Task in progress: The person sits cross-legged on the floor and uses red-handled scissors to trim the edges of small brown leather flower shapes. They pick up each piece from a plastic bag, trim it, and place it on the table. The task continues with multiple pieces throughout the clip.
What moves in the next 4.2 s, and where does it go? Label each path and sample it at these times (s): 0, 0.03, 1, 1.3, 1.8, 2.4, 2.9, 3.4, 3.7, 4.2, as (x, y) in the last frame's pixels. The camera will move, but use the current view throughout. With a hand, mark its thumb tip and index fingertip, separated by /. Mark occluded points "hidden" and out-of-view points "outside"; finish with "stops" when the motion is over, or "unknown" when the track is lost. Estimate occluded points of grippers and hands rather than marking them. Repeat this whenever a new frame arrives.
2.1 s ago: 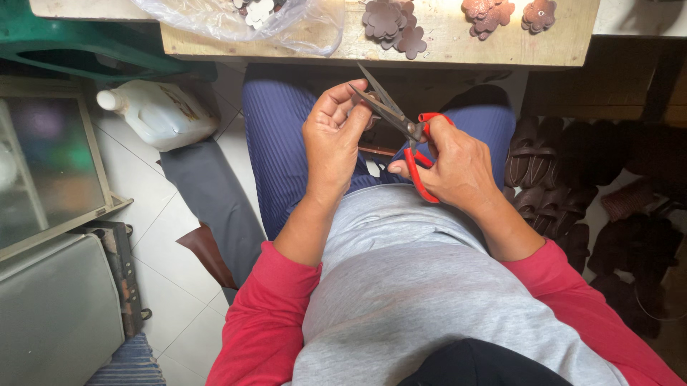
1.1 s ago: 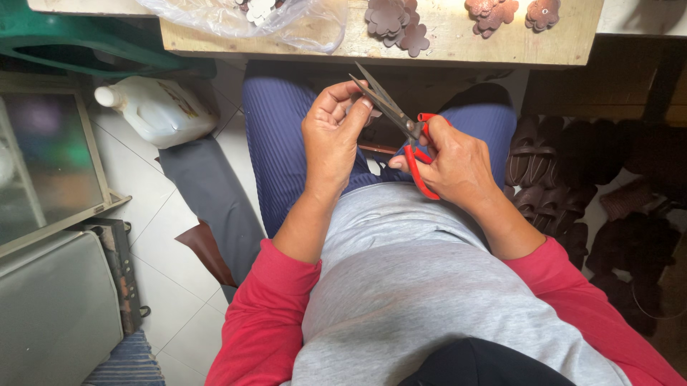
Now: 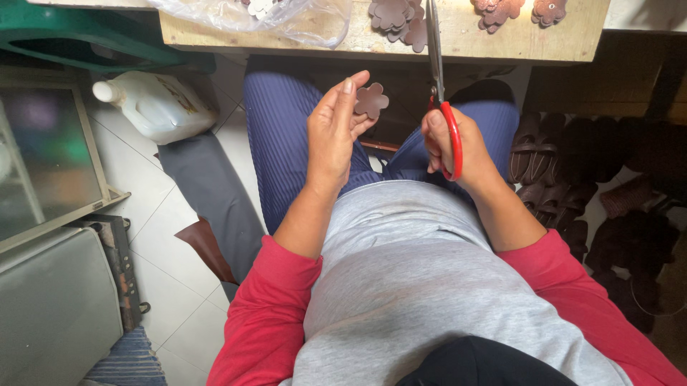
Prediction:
red-handled scissors: (439, 94) (440, 95) (432, 73) (415, 56) (422, 47) (427, 63) (419, 70) stops
brown leather flower: (371, 101) (372, 101) (391, 114) (376, 97) hidden hidden hidden hidden hidden hidden
left hand: (349, 84)/(367, 75) (345, 84)/(367, 75) (386, 96)/(387, 94) (368, 81)/(370, 78) outside outside outside outside outside outside
right hand: (432, 114)/(425, 133) (433, 112)/(425, 132) (393, 124)/(411, 109) (378, 105)/(396, 90) (383, 86)/(398, 78) (395, 99)/(408, 93) (390, 105)/(403, 100) stops

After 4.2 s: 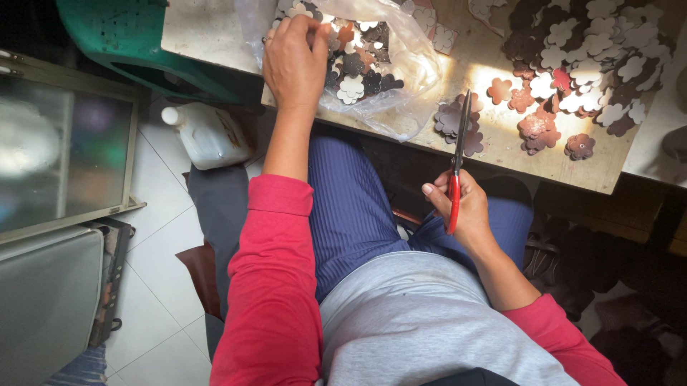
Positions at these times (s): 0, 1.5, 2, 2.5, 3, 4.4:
red-handled scissors: (457, 162) (488, 178) (492, 182) (487, 183) (481, 178) (439, 206)
brown leather flower: hidden (428, 201) (437, 206) (434, 207) (421, 186) (419, 174)
left hand: (330, 31)/(314, 30) (436, 197)/(431, 198) (434, 197)/(431, 175) (432, 196)/(420, 179) (420, 185)/(421, 168) (416, 175)/(412, 154)
right hand: (427, 187)/(437, 185) (440, 204)/(461, 199) (447, 209)/(468, 203) (445, 209)/(466, 203) (448, 203)/(456, 199) (434, 227)/(431, 231)

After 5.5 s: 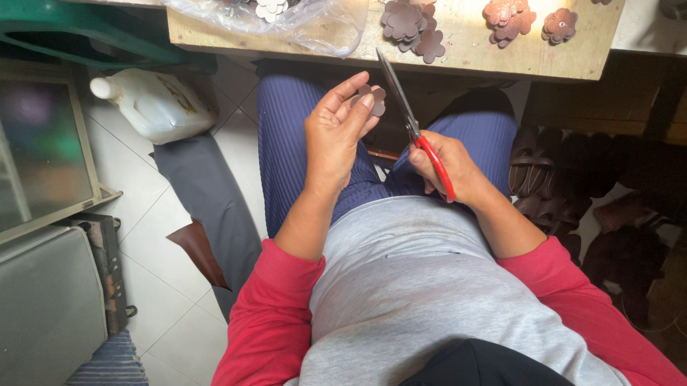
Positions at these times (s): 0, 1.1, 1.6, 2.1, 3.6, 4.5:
red-handled scissors: (414, 131) (462, 79) outside outside (470, 5) (465, 7)
brown leather flower: (371, 101) (409, 115) hidden hidden hidden hidden
clear plastic bag of leather flowers: (268, 15) (268, 15) (268, 15) (268, 15) (268, 15) outside
left hand: (370, 100)/(366, 77) (396, 100)/(394, 93) outside (301, 2)/outside outside outside
right hand: (411, 151)/(417, 161) (417, 117)/(437, 102) (452, 29)/(477, 20) (441, 40)/(463, 21) (439, 44)/(461, 29) (436, 44)/(461, 35)

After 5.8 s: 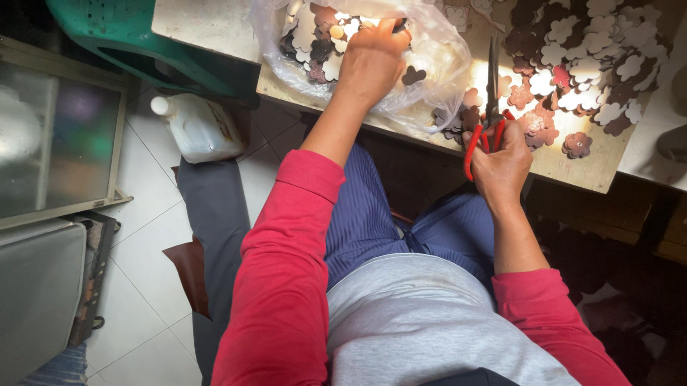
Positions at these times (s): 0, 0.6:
left hand: (403, 56)/(410, 30) (352, 9)/(345, 4)

